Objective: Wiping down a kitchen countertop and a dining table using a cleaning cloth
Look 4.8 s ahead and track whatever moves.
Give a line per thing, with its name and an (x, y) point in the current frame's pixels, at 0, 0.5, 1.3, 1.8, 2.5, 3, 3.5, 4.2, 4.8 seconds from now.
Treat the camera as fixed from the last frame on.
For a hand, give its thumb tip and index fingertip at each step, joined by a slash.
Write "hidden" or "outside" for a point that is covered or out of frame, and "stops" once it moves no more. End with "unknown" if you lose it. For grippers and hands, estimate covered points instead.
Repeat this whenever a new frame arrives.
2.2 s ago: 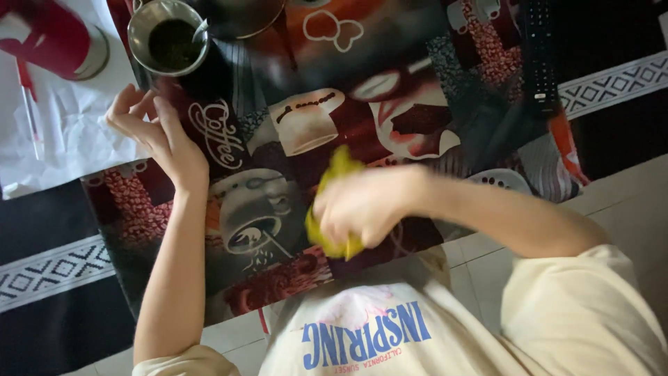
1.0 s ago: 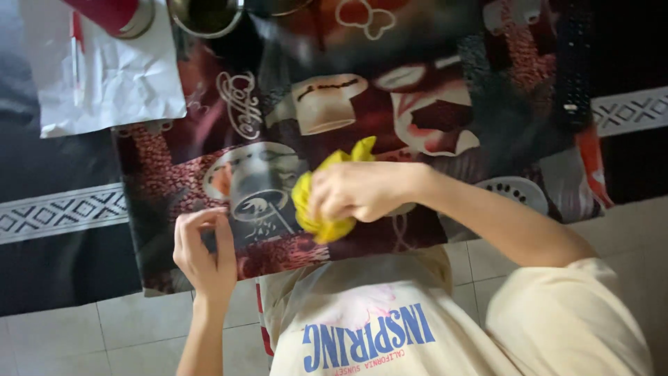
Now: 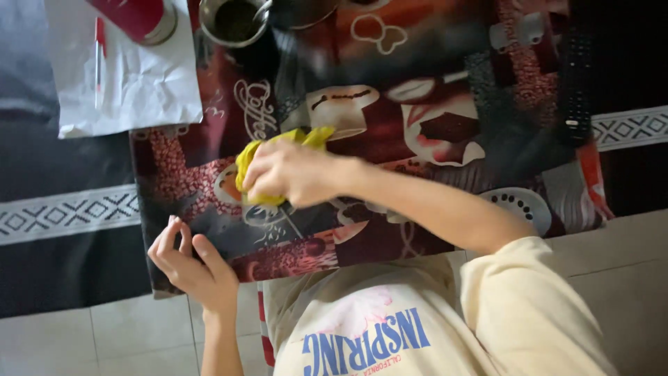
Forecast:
yellow cleaning cloth: (273, 161) (413, 179) (546, 134) (535, 144) (504, 118) (445, 23) outside outside outside
left hand: (195, 239)/(178, 223) (305, 206)/(306, 182) (526, 109)/(524, 101) (517, 184)/(528, 176) (417, 84)/(402, 92) (376, 76)/(383, 35) (372, 58)/(364, 32) (373, 51)/(364, 66) (356, 51)/(358, 78)
right hand: (276, 187)/(261, 201) (431, 168)/(412, 172) (645, 116)/(620, 113) (576, 150)/(580, 137) (497, 134)/(515, 106) outside (411, 3)/outside outside outside

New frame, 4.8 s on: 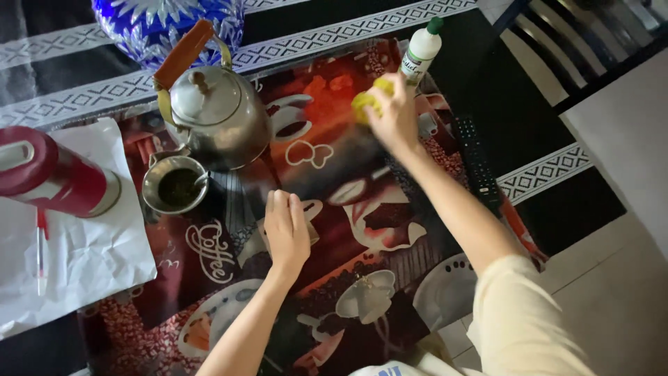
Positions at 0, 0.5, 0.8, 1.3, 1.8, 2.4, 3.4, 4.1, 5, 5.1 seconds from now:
yellow cleaning cloth: (371, 102) (348, 159) (340, 178) (378, 151) (348, 214) (342, 222) (340, 178) (328, 177) (294, 148) (281, 163)
left hand: (285, 197)/(293, 216) (280, 198)/(289, 218) (273, 199)/(288, 218) (269, 201)/(285, 218) (274, 201)/(288, 219) (273, 201)/(287, 217) (268, 204)/(282, 219) (423, 368)/(428, 369) (418, 375)/outside outside
right hand: (360, 110)/(363, 98) (347, 171)/(341, 158) (337, 188)/(333, 176) (374, 158)/(371, 147) (347, 227)/(338, 218) (343, 230)/(339, 222) (335, 185)/(329, 176) (326, 187)/(321, 173) (293, 160)/(285, 144) (286, 167)/(277, 165)

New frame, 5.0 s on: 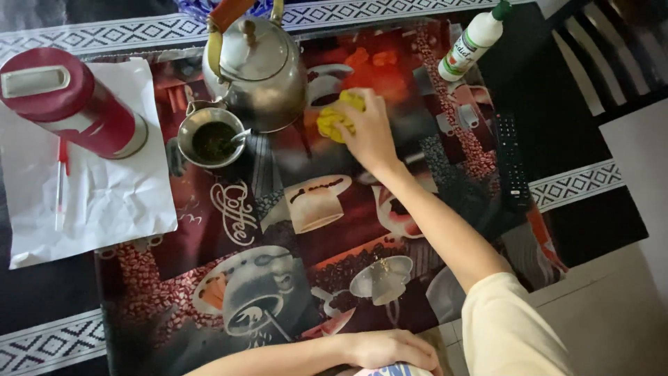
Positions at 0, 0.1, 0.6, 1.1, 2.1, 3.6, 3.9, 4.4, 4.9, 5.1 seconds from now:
yellow cleaning cloth: (338, 116) (324, 130) (287, 140) (280, 220) (478, 174) (505, 265) (542, 259) (524, 266) (501, 277) (539, 274)
left hand: (434, 361)/outside (433, 362)/outside (433, 361)/outside (432, 361)/outside outside (445, 374)/(451, 370) outside (432, 375)/(433, 371) outside/(443, 375) outside
right hand: (335, 129)/(330, 111) (329, 135)/(320, 131) (288, 147)/(287, 136) (281, 229)/(278, 223) (473, 184)/(479, 171) (500, 271)/(510, 258) (526, 266)/(540, 259) (510, 273)/(525, 266) (491, 284)/(509, 274) (525, 281)/(543, 274)

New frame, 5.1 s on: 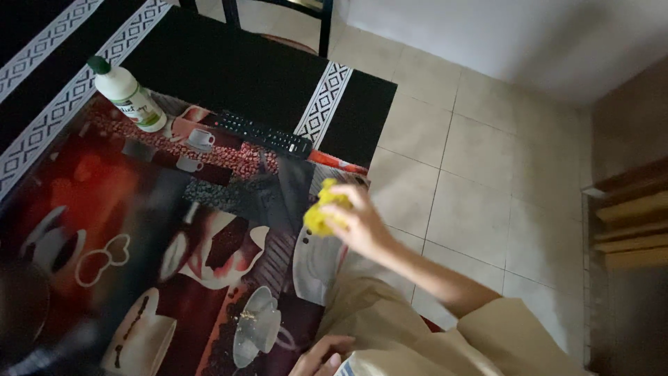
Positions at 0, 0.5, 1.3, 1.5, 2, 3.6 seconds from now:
yellow cleaning cloth: (326, 210) (312, 247) (246, 198) (221, 226) (171, 184) (104, 334)
left hand: (339, 356)/(355, 341) (338, 349)/(353, 340) (314, 350)/(328, 337) (311, 350)/(329, 338) (304, 356)/(325, 348) (319, 367)/(332, 348)
right hand: (327, 222)/(324, 210) (313, 256)/(310, 247) (253, 205)/(243, 194) (233, 232)/(216, 225) (185, 189)/(166, 183) (111, 324)/(101, 322)

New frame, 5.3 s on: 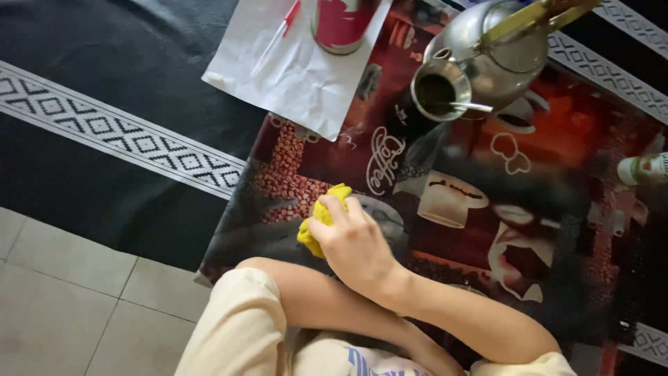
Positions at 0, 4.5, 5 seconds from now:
yellow cleaning cloth: (322, 220) (507, 221) (497, 236)
right hand: (321, 226)/(318, 222) (502, 229)/(511, 216) (489, 241)/(496, 228)

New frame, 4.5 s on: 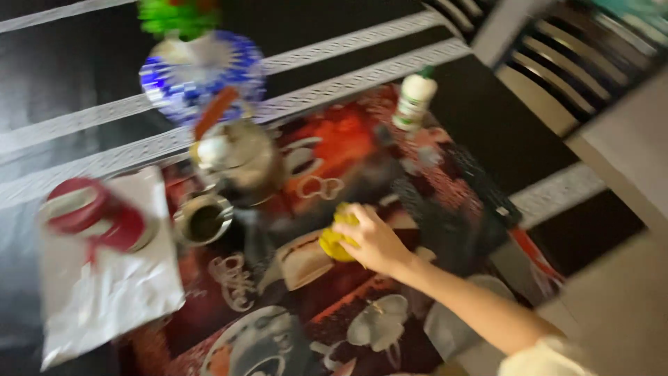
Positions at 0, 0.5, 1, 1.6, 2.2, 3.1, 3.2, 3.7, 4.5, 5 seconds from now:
yellow cleaning cloth: (339, 234) (350, 246) (381, 241) (414, 248) (370, 287) (350, 249) (336, 265) (371, 248) (371, 306) (396, 313)
right hand: (343, 241)/(336, 230) (349, 254)/(343, 243) (380, 246)/(379, 239) (412, 256)/(413, 248) (370, 295)/(366, 289) (350, 260)/(344, 254) (329, 277)/(326, 276) (368, 258)/(362, 249) (367, 323)/(359, 322) (391, 327)/(387, 318)

